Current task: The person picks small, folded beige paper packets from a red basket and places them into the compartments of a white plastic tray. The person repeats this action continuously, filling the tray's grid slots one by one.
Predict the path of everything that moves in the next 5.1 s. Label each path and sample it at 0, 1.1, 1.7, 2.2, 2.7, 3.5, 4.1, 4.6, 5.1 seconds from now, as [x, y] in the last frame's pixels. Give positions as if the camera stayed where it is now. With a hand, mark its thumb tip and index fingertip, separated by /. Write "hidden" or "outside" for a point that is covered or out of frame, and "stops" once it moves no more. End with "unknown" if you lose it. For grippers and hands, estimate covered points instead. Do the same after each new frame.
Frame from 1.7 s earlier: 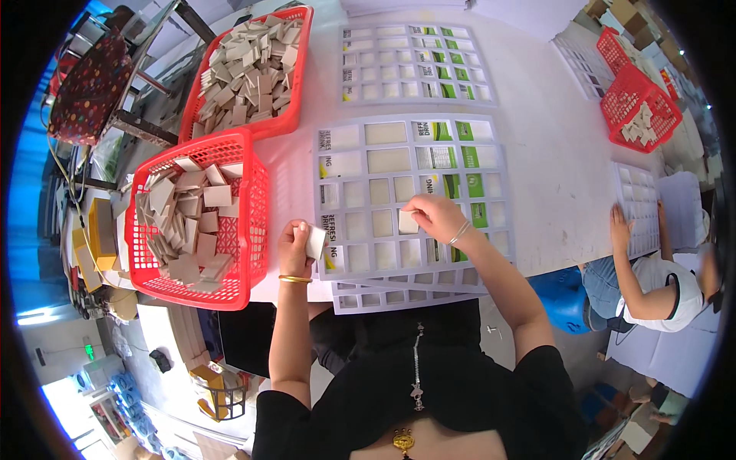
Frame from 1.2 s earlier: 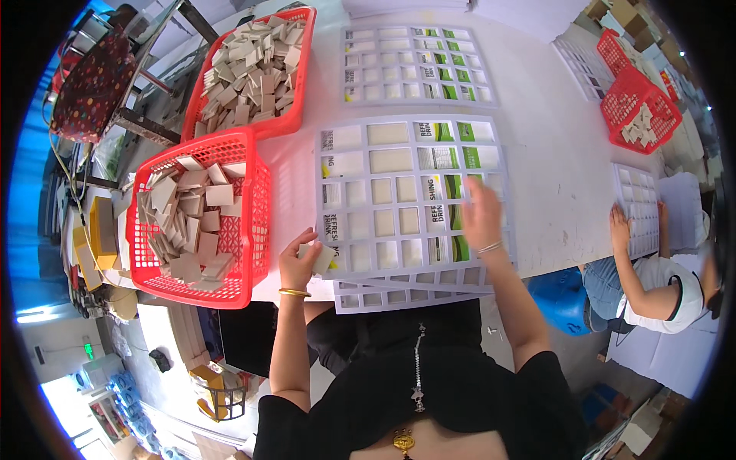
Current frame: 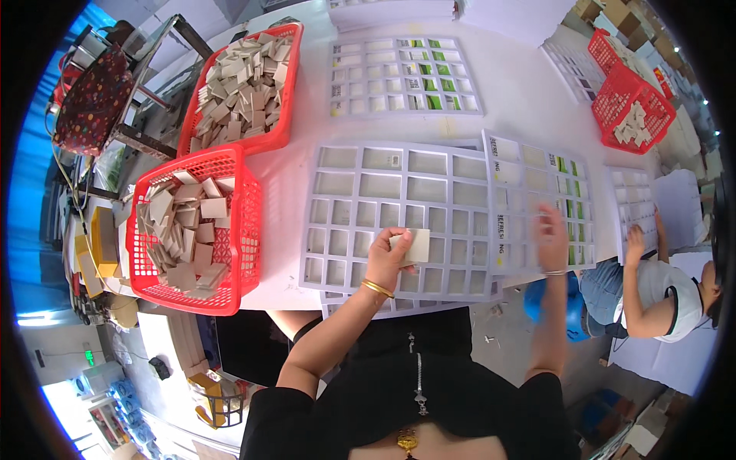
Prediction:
thin stack of small beige packets: [414, 245] [353, 245] [360, 243] [369, 247] [363, 247] hidden hidden hidden hidden
stack of large beige packets: hidden hidden hidden hidden hidden hidden hidden [211, 248] [291, 204]
left hand: [406, 233]/[406, 232] [343, 236]/[340, 236] [347, 234]/[345, 235] [358, 239]/[356, 237] [359, 240]/[358, 228] [354, 271]/[361, 262] [221, 232]/[211, 231] [212, 263]/[199, 255] [289, 236]/[272, 211]
right hand: [534, 222]/[539, 205] [402, 212]/[401, 208] [407, 221]/[401, 220] [370, 238]/[366, 230] [378, 205]/[376, 196] [376, 218]/[376, 217] [377, 226]/[376, 226] [376, 228]/[373, 223] [306, 225]/[306, 183]

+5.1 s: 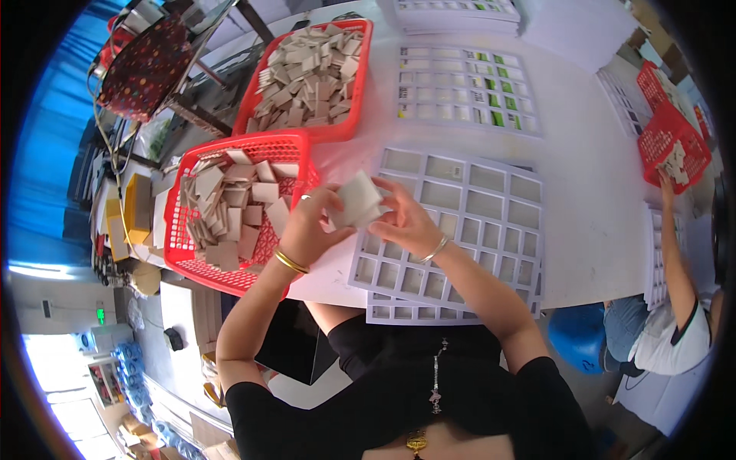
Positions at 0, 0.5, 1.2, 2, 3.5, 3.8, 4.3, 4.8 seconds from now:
stack of large beige packets: [358, 200] [477, 180] [485, 192] [447, 189] [434, 197] stops
large beige packet: hidden [425, 172] [444, 170] stops
left hand: [351, 232]/[338, 205] [406, 192]/[414, 162] [421, 167]/[427, 151] [412, 180]/[426, 172] [183, 277]/[169, 273] [279, 114]/[278, 101] [327, 92]/[296, 90] [320, 88]/[304, 86]
right hand: [371, 224]/[374, 181] [478, 193]/[493, 164] [496, 196]/[503, 182] [459, 197]/[464, 180] [447, 208]/[441, 202] [449, 220]/[444, 213] [446, 229]/[439, 218] [444, 225]/[437, 217]

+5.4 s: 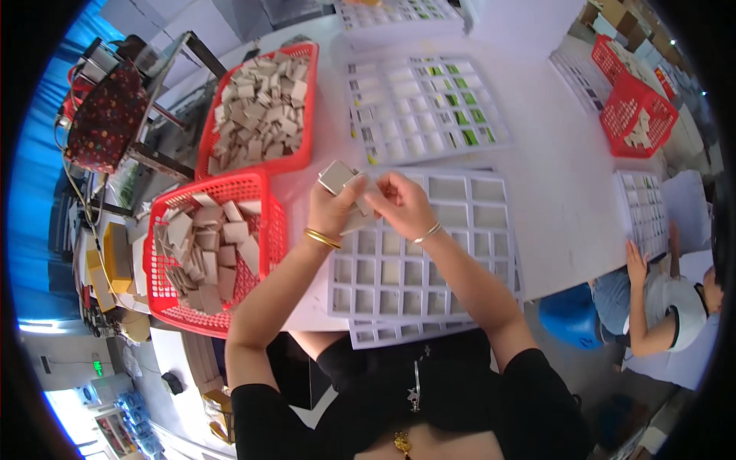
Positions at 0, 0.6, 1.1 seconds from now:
handful of small beige packets: [340, 182] [302, 299] [315, 300]
small beige packet: [365, 204] [416, 275] [412, 273]
left hand: [354, 174]/[353, 170] [314, 292]/[313, 282] [327, 300]/[324, 287]
right hand: [368, 196]/[370, 190] [418, 269]/[414, 270] [417, 278]/[411, 268]

